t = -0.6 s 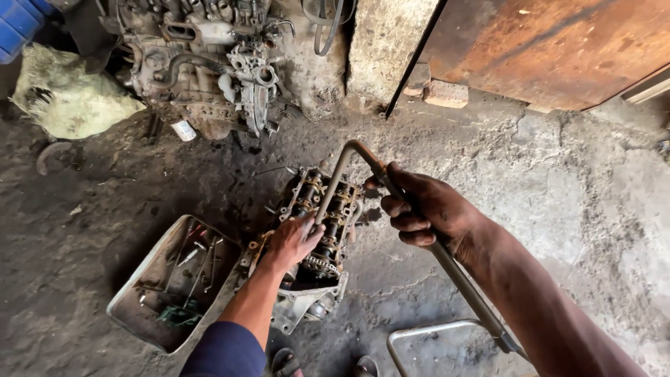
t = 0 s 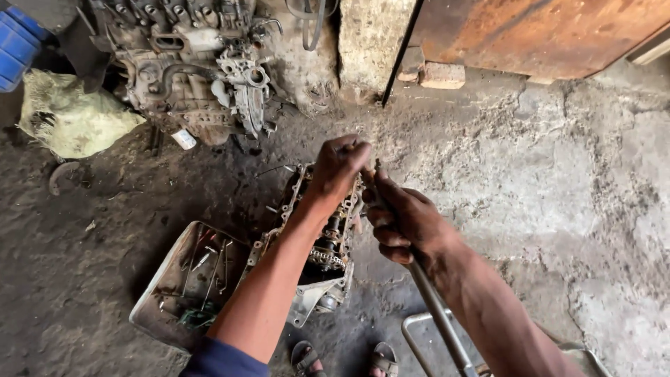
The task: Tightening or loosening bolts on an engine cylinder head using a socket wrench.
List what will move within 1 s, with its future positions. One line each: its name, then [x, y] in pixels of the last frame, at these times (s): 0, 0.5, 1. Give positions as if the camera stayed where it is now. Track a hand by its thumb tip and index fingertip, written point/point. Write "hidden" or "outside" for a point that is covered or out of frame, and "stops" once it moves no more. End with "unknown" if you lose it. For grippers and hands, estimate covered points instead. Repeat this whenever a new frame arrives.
long L-shaped metal socket wrench: [415, 268] [376, 272] [392, 256]
right hand: [382, 169]/[370, 199] [368, 169]/[351, 199] [380, 163]/[361, 182]

